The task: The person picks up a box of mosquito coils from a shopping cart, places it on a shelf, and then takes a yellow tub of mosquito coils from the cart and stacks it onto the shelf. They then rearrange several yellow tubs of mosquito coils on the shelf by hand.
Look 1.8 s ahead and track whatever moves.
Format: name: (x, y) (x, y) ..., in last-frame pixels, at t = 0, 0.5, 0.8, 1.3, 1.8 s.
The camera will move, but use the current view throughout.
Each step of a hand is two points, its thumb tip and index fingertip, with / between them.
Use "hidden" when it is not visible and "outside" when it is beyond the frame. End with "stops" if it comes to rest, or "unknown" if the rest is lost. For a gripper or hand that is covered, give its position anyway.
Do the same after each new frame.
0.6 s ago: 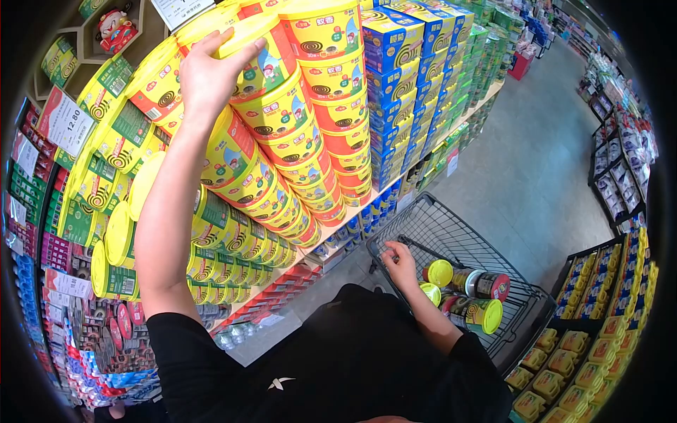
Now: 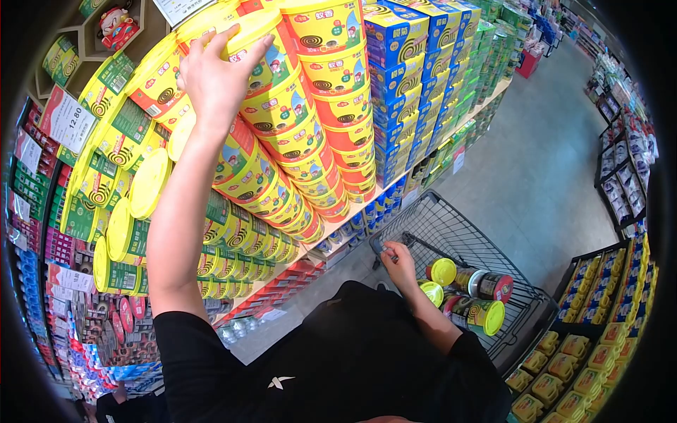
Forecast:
left hand: (267, 44)/(229, 29) (252, 51)/(216, 27) (347, 257)/(349, 228) (319, 287)/(319, 280) (316, 303)/(317, 295)
right hand: (383, 256)/(386, 244) (401, 265)/(406, 254) (410, 311)/(417, 305) (416, 317)/(422, 323) (411, 322)/(419, 328)

